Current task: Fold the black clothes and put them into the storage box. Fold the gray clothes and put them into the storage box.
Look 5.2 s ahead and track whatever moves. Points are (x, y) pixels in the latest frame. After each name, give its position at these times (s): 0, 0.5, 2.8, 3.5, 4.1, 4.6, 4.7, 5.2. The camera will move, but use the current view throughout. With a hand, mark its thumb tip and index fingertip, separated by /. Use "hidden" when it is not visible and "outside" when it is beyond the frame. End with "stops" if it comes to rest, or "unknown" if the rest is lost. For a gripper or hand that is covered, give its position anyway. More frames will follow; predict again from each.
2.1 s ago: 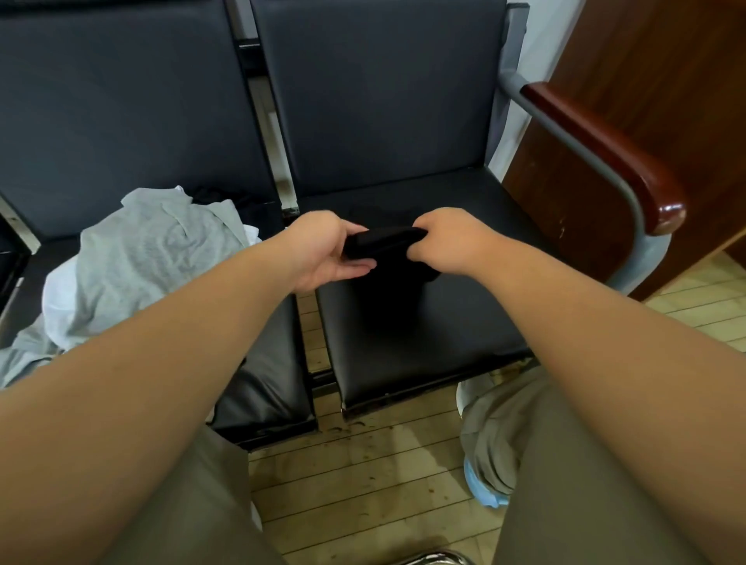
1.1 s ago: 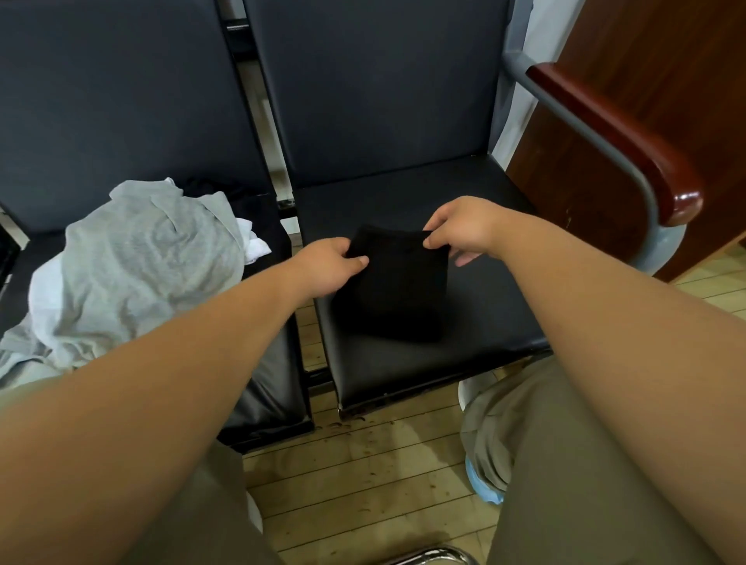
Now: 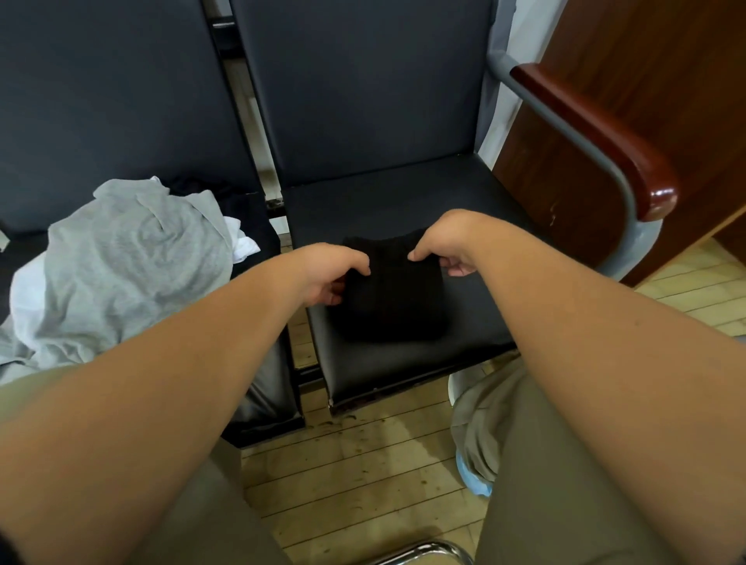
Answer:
black garment: (394, 285) (497, 223) outside outside hidden hidden hidden hidden
gray tank top: (134, 262) (134, 262) (134, 262) (134, 262) (134, 262) (134, 262) (121, 280) (128, 281)
left hand: (371, 274)/(365, 266) (467, 200)/(463, 178) outside (366, 190)/(381, 199) (193, 309)/(203, 297) (195, 400)/(165, 403) (191, 385)/(165, 388) (177, 388)/(172, 383)
right hand: (409, 261)/(422, 251) (547, 201)/(557, 184) outside (392, 144)/(378, 164) (241, 266)/(248, 280) (239, 293)/(250, 301) (240, 294)/(251, 304) (240, 301)/(249, 311)

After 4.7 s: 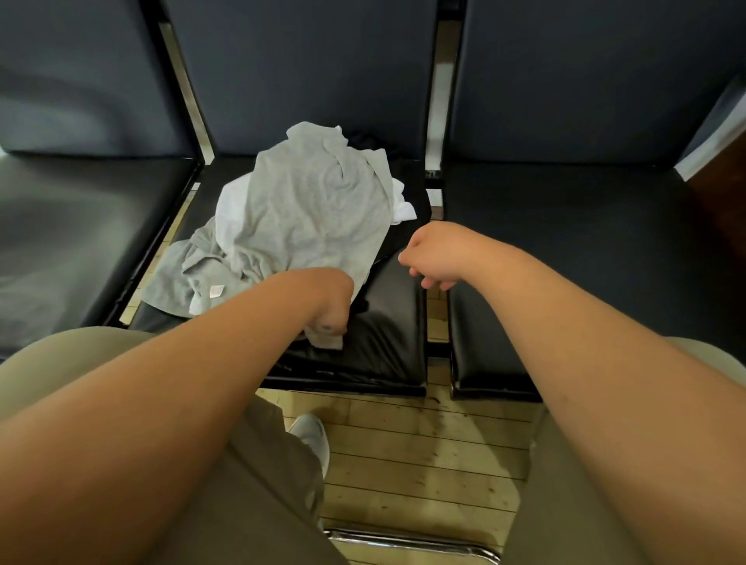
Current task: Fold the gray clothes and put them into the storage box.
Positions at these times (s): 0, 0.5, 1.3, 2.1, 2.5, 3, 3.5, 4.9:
gray tank top: (317, 215) (319, 218) (360, 200) (428, 221) (494, 270) (431, 215) (444, 257) (460, 297)
left hand: (340, 324)/(323, 318) (330, 322)/(323, 315) (336, 196)/(339, 199) (314, 88)/(320, 115) (489, 238)/(509, 191) (395, 129)/(397, 134) (492, 194)/(490, 181) (421, 279)/(408, 265)
right hand: (405, 256)/(409, 268) (406, 263)/(406, 274) (438, 164)/(442, 188) (514, 220)/(546, 230) (497, 211)/(507, 220) (535, 189)/(537, 199) (501, 174)/(499, 175) (507, 319)/(510, 304)

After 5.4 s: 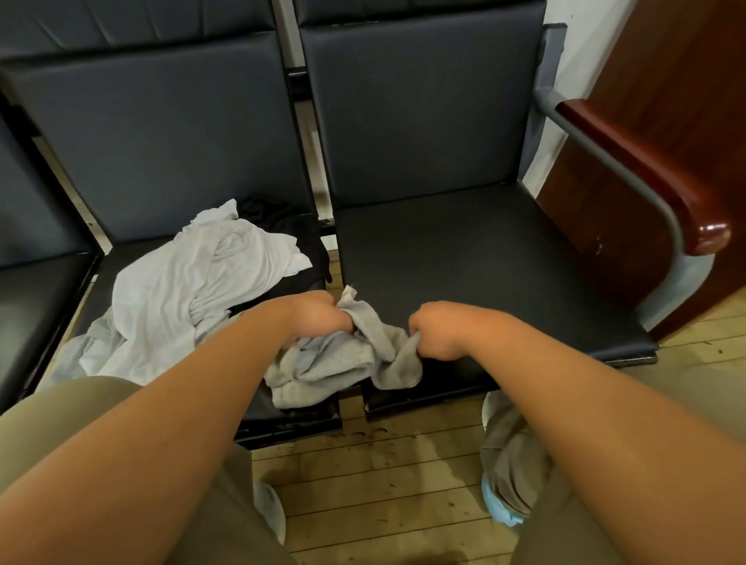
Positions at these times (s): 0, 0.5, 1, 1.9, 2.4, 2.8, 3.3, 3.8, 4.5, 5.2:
gray tank top: (344, 355) (488, 337) (472, 338) (497, 307) (498, 297) (523, 320) (507, 315) (511, 299) (489, 280) (470, 316)
left hand: (343, 326)/(330, 332) (455, 345)/(454, 354) (423, 267)/(423, 274) (376, 229)/(376, 243) (382, 225)/(381, 239) (441, 275)/(455, 277) (422, 264)/(422, 278) (397, 243)/(400, 259) (378, 189)/(362, 215) (371, 221)/(359, 211)
right hand: (423, 345)/(422, 348) (521, 236)/(524, 238) (555, 204)/(551, 221) (702, 182)/(668, 208) (675, 161)/(642, 176) (623, 191)/(612, 209) (622, 194)/(611, 207) (639, 187)/(631, 198) (621, 150)/(610, 155) (518, 204)/(533, 188)

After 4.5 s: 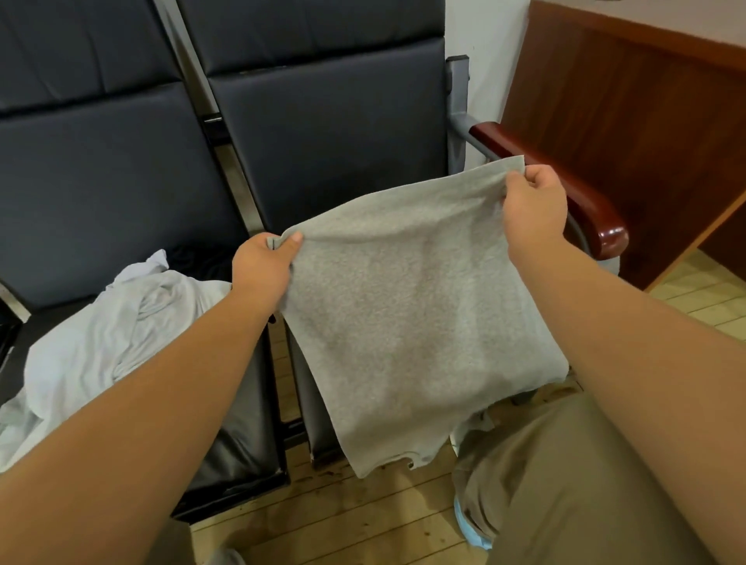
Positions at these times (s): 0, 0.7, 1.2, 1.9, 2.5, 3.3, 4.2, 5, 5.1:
gray tank top: (417, 309) (417, 340) (411, 342) (399, 339) (400, 336) (403, 325) (403, 325) (402, 331) (403, 333)
left hand: (298, 231)/(285, 258) (308, 256)/(295, 248) (343, 279)/(317, 262) (333, 273)/(312, 254) (339, 276)/(319, 256) (352, 314)/(332, 287) (410, 471)/(400, 480) (432, 490)/(422, 475) (430, 495)/(424, 485)
right hand: (517, 174)/(510, 178) (448, 225)/(461, 208) (435, 256)/(434, 247) (406, 254)/(428, 237) (403, 265)/(433, 240) (440, 256)/(463, 261) (495, 427)/(510, 415) (510, 444)/(517, 433) (514, 446)/(518, 434)

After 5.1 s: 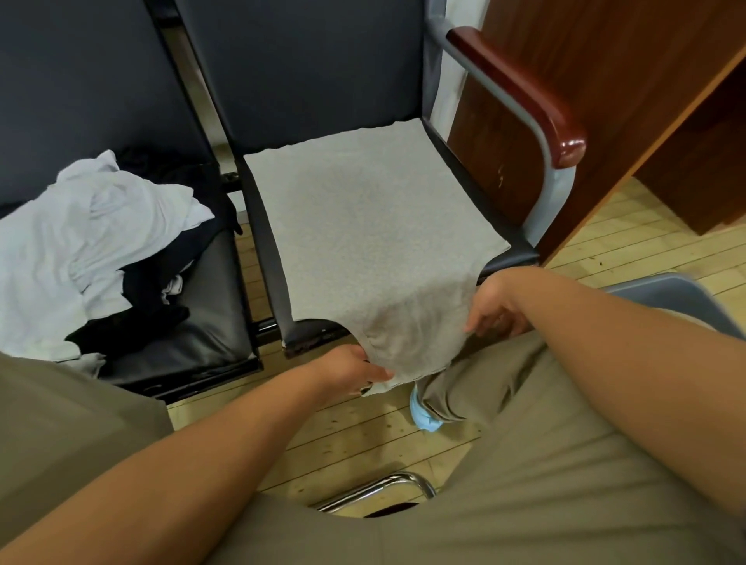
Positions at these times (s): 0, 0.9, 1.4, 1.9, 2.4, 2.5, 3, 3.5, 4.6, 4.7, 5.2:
gray tank top: (371, 239) (371, 213) (372, 196) (360, 190) (354, 188) (354, 188) (354, 188) (354, 188) (345, 230) (342, 233) (348, 208)
left hand: (392, 373)/(387, 368) (366, 255)/(366, 261) (337, 187)/(343, 194) (316, 166)/(326, 171) (286, 164)/(309, 181) (296, 181)/(303, 189) (306, 238)/(293, 242) (281, 236)/(267, 220) (296, 298)/(270, 312) (294, 298)/(268, 316) (289, 304)/(271, 304)
right hand: (467, 333)/(471, 327) (449, 209)/(456, 212) (426, 167)/(439, 172) (399, 139)/(400, 146) (390, 113)/(386, 129) (392, 130)/(384, 136) (448, 190)/(455, 194) (409, 187)/(413, 185) (287, 198)/(296, 206) (276, 196)/(284, 205) (255, 212)/(243, 179)

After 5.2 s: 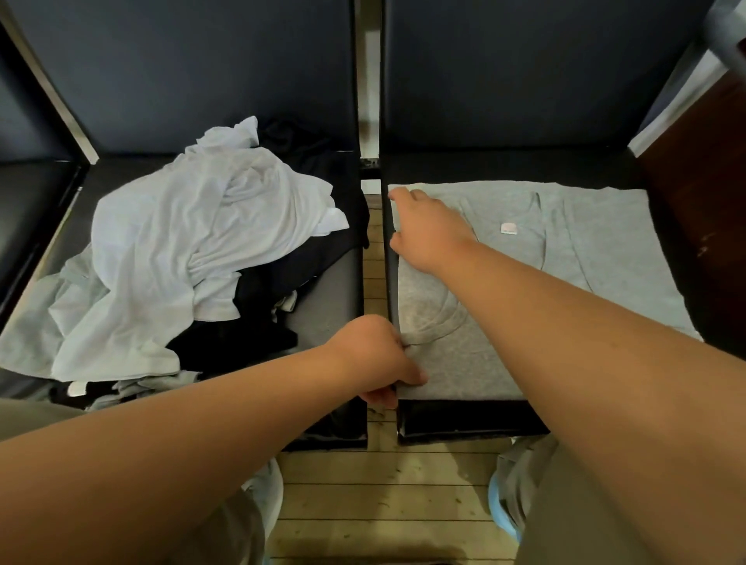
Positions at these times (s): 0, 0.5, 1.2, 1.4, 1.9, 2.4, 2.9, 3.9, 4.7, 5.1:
gray tank top: (525, 268) (509, 307) (563, 290) (566, 290) (532, 286) (526, 269) (518, 252) (496, 266) (538, 283) (546, 317)
left hand: (421, 381)/(399, 373) (452, 369)/(449, 341) (585, 379)/(557, 345) (581, 322)/(565, 298) (493, 319)/(492, 294) (630, 411)/(602, 373) (586, 343)/(605, 306) (441, 319)/(435, 282) (522, 339)/(527, 312) (540, 296)/(534, 306)
right hand: (398, 234)/(395, 189) (450, 199)/(447, 203) (563, 221)/(548, 213) (571, 217)/(551, 213) (579, 237)/(562, 228) (669, 265)/(667, 238) (634, 209)/(639, 187) (563, 222)/(543, 217) (606, 344)/(614, 352) (624, 316)/(609, 313)

